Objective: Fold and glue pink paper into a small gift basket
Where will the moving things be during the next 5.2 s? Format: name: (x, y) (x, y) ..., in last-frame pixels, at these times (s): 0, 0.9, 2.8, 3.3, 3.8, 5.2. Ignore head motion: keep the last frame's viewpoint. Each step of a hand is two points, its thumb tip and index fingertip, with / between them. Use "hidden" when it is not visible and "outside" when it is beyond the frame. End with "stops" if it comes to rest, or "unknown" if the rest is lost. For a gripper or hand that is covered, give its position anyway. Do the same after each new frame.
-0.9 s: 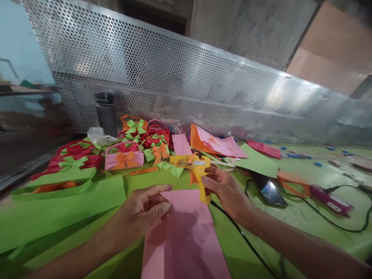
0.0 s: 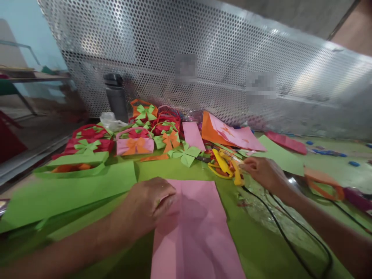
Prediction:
creased pink paper sheet: (195, 231) (196, 239) (190, 225) (190, 225) (190, 225) (182, 233)
left hand: (174, 193)/(177, 199) (185, 251)/(199, 222) (186, 218)/(192, 213) (187, 219)/(191, 217) (189, 214)/(194, 214) (182, 213)/(190, 219)
right hand: (238, 167)/(240, 168) (225, 224)/(213, 215) (191, 185)/(192, 183) (189, 181)/(193, 184) (186, 182)/(194, 183) (182, 187)/(193, 183)

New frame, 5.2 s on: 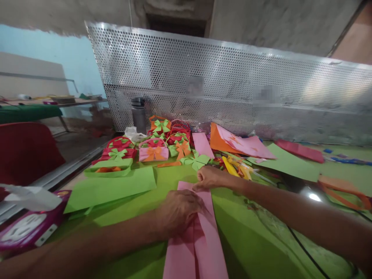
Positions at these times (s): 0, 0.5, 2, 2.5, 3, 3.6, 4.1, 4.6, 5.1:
creased pink paper sheet: (196, 232) (196, 231) (194, 230) (192, 227) (193, 224) (184, 221) (183, 209) (184, 207) (189, 207)
left hand: (196, 209)/(203, 216) (197, 211)/(205, 214) (197, 210)/(202, 214) (189, 199)/(198, 200) (179, 181)/(186, 166) (183, 179)/(181, 164) (187, 174)/(187, 172) (184, 173)/(183, 177) (184, 173)/(181, 181)
right hand: (195, 189)/(205, 186) (192, 180)/(203, 185) (198, 187)/(199, 175) (205, 179)/(204, 173) (196, 178)/(196, 171) (197, 184)/(198, 181) (194, 170)/(196, 168) (199, 161)/(197, 157) (245, 164)/(246, 164)

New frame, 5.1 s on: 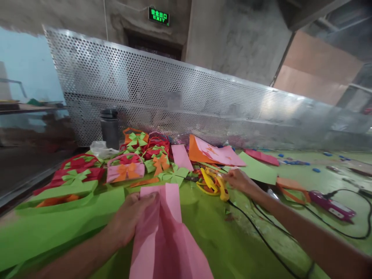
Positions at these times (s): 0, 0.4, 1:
yellow hot glue gun: (220, 184) (221, 185) (197, 201)
creased pink paper sheet: (164, 234) (166, 241) (166, 247)
right hand: (221, 175)/(222, 174) (218, 186)/(224, 184) (203, 216)/(204, 208)

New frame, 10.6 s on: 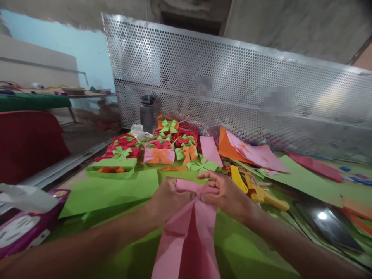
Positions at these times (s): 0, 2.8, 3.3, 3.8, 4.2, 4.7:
creased pink paper sheet: (189, 232) (190, 235) (188, 230) (191, 240) (207, 266) (204, 264)
left hand: (203, 195)/(206, 194) (200, 190)/(197, 189) (198, 186)/(195, 186) (197, 189)/(194, 192) (189, 183)/(190, 179) (195, 210)/(204, 206)
right hand: (203, 199)/(197, 180) (202, 184)/(200, 170) (200, 187)/(197, 178) (203, 184)/(199, 173) (215, 202)/(207, 186) (215, 209)/(205, 190)

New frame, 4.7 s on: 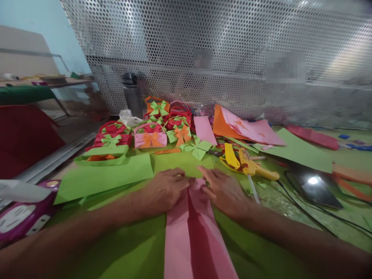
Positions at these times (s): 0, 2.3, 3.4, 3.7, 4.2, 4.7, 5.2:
creased pink paper sheet: (195, 229) (188, 222) (189, 221) (189, 221) (189, 221) (195, 225) (196, 234)
left hand: (185, 188)/(195, 183) (181, 167)/(177, 169) (167, 156)/(167, 163) (167, 158)/(169, 162) (170, 160)/(165, 171) (176, 176)/(185, 176) (182, 185)/(183, 178)
right hand: (205, 185)/(196, 169) (201, 180)/(196, 169) (212, 170)/(208, 172) (210, 175)/(210, 181) (214, 166)/(214, 176) (208, 174)/(202, 159) (201, 187)/(192, 175)

